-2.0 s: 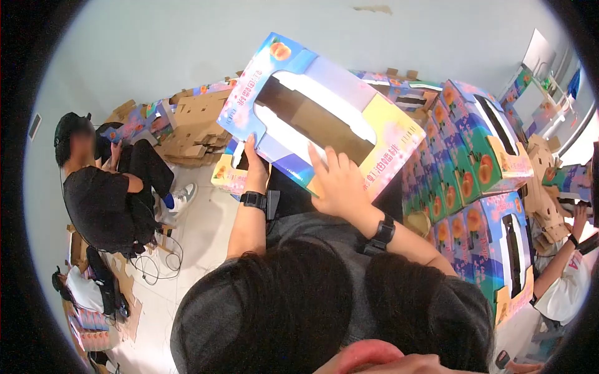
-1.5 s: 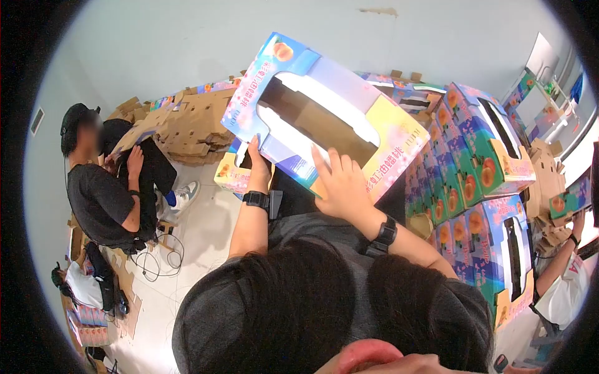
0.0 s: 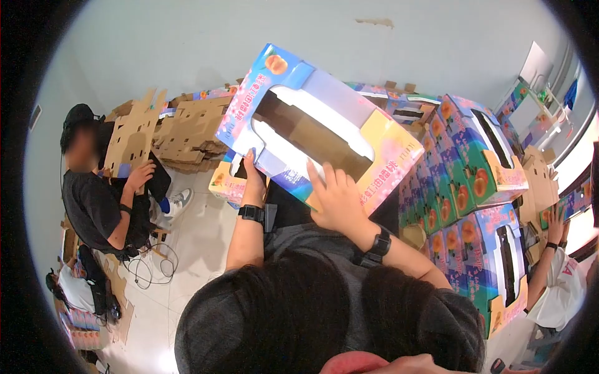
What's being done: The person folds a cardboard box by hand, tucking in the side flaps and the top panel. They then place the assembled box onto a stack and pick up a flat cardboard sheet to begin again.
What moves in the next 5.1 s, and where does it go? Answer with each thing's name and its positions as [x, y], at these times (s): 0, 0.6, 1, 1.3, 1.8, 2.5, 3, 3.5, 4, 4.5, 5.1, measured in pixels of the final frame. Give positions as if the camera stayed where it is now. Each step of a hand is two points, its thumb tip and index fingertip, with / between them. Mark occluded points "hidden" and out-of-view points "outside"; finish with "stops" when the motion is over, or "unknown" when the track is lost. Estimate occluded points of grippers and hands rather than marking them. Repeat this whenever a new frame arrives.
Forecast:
colorful peach-print cardboard box: [316, 133] [315, 125] [331, 157] [337, 158] [340, 171] [333, 185] [342, 181] [348, 184] [340, 182] [337, 170] [347, 169]
left hand: [249, 150]/[257, 142] [210, 151]/[242, 136] [155, 175]/[173, 156] [334, 193]/[331, 175] [328, 195]/[324, 184] [308, 201]/[338, 193] [276, 146]/[300, 131] [290, 140]/[301, 127] [311, 177]/[348, 183] [342, 191]/[330, 181] [317, 160]/[323, 160]
right hand: [316, 210]/[311, 161] [330, 206]/[321, 154] [368, 228]/[346, 186] [359, 231]/[349, 188] [381, 191]/[399, 156] [400, 193]/[416, 157] [398, 193]/[415, 159] [402, 190]/[418, 157] [402, 175]/[420, 139] [390, 156]/[398, 122] [345, 224]/[349, 174]

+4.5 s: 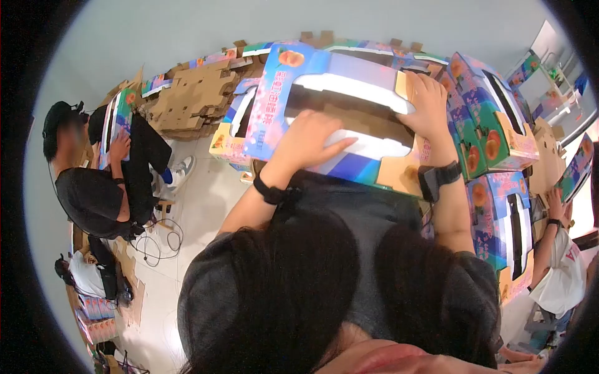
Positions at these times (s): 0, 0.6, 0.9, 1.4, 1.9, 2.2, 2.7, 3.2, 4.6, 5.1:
colorful peach-print cardboard box: [344, 117] [351, 115] [375, 112] [543, 209] [530, 224] stops
colorful peach-print cardboard box: [236, 122] [236, 122] [236, 122] [236, 122] [236, 122] [236, 122] [236, 122] [236, 122] [241, 118] [230, 108]
left hand: [350, 142]/[337, 132] [321, 109]/[328, 109] [232, 149]/[242, 121] [194, 134]/[212, 121] [217, 119]/[236, 114] [224, 116]/[241, 113] [229, 117]/[247, 118] [255, 135]/[242, 122] [272, 145]/[246, 138] [256, 137]/[237, 137]
right hand: [400, 107]/[408, 71] [353, 179]/[357, 124] [395, 190]/[390, 132] [524, 294]/[559, 249] [515, 267]/[538, 234] [514, 263]/[538, 231] [514, 262]/[535, 232] [440, 222]/[432, 187] [338, 180]/[346, 179] [339, 179]/[346, 176]

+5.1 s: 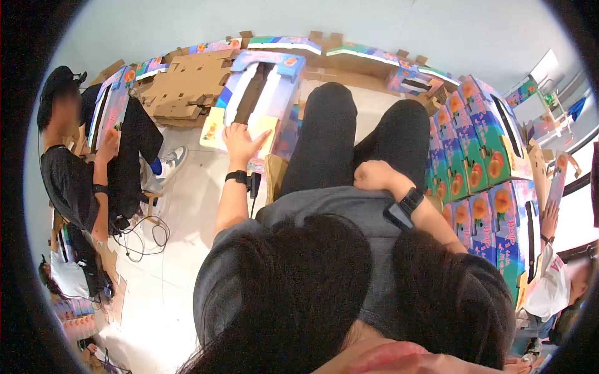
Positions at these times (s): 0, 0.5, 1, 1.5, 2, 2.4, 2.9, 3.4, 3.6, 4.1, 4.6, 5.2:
colorful peach-print cardboard box: [255, 98] [223, 73] [356, 63] [424, 159] [411, 142] [399, 132] [397, 139] [392, 151] [395, 149] [407, 152] [404, 154] [408, 153]
left hand: [269, 133]/[248, 132] [252, 118]/[222, 116] [329, 151]/[297, 129] [381, 193]/[373, 171] [382, 170]/[370, 159] [380, 166]/[401, 145] [393, 170]/[383, 164] [397, 179]/[378, 183] [394, 177]/[376, 180] [399, 201]/[401, 198] [390, 153]/[407, 145] [391, 122]/[398, 107]
right hand: [356, 185]/[363, 183] [361, 179]/[366, 177] [504, 175]/[501, 187] [422, 171]/[434, 180] [434, 152]/[443, 166] [417, 148]/[425, 161] [422, 166]/[433, 170] [476, 112]/[477, 118] [480, 116]/[479, 124] [482, 143]/[493, 140] stops

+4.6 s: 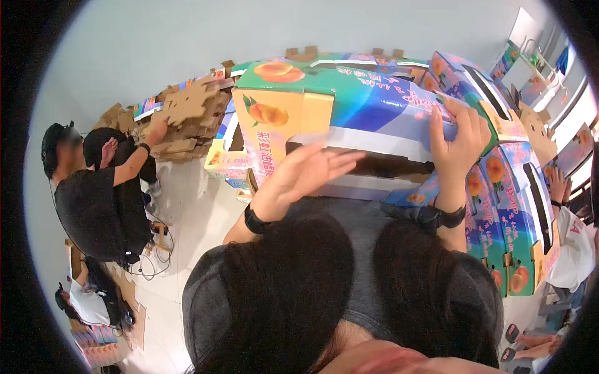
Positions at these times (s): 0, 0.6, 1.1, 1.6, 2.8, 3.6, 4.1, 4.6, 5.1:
colorful peach-print cardboard box: [354, 138] [356, 136] [357, 139] [359, 133] [360, 122] [361, 111] [344, 109] [350, 121] [346, 124]
left hand: [321, 137]/[351, 128] [322, 110]/[332, 95] [317, 110]/[329, 97] [360, 199]/[373, 180] [352, 126]/[344, 127] [349, 118]/[340, 123] [343, 136]/[330, 134] [357, 176]/[341, 152] [332, 165]/[360, 152]
right hand: [431, 111]/[447, 105] [434, 108]/[447, 103] [431, 109]/[445, 102] [431, 95]/[444, 96] [425, 81]/[436, 86] [373, 147]/[389, 125] [372, 137]/[380, 125] [438, 70]/[435, 57] [442, 89]/[435, 82]

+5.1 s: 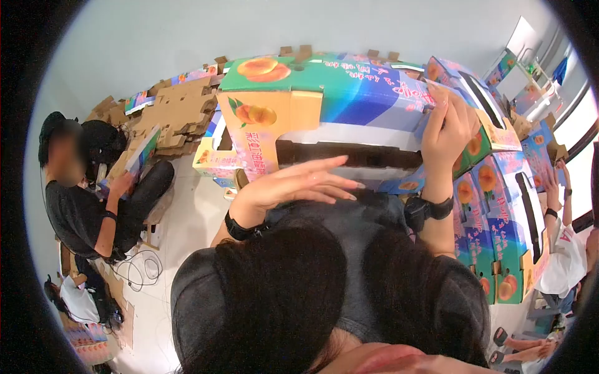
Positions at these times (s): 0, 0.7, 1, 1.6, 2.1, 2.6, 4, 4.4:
colorful peach-print cardboard box: [337, 129] [339, 132] [339, 130] [337, 127] [335, 128] [336, 135] [390, 119] [390, 94]
left hand: [320, 173]/[350, 159] [274, 148]/[309, 114] [269, 147]/[298, 112] [263, 122]/[304, 104] [203, 182]/[191, 110] [244, 164]/[243, 121] [301, 153]/[287, 115] [304, 147]/[287, 126]
right hand: [439, 98]/[431, 90] [444, 130]/[437, 110] [440, 133]/[435, 113] [438, 110]/[431, 96] [441, 102]/[431, 91] [463, 162]/[465, 156] [391, 156]/[389, 127] [361, 123]/[376, 99]

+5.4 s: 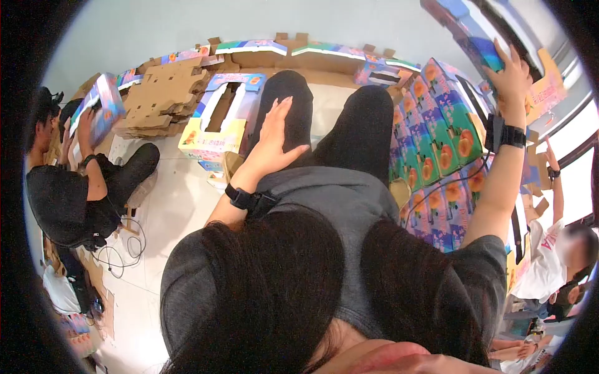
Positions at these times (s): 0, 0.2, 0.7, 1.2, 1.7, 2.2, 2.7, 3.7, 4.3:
colorful peach-print cardboard box: [496, 47] [481, 74] [480, 96] stops
colorful peach-print cardboard box: [222, 114] [222, 114] [222, 114] [222, 114] [222, 114] [222, 114] [223, 111] [222, 107] [169, 84]
left hand: [305, 147]/[288, 100] [305, 148]/[292, 102] [303, 150]/[295, 106] [304, 152]/[298, 109] [293, 131]/[275, 98] [231, 136]/[220, 124] [229, 152]/[219, 130] [227, 132]/[205, 114] [162, 126]/[158, 115]
right hand: [489, 66]/[493, 39] [481, 93]/[487, 72] [485, 105]/[493, 94] [480, 99]/[488, 90] [426, 72]/[435, 57] [341, 138]/[347, 117] [341, 140]/[345, 122] stops

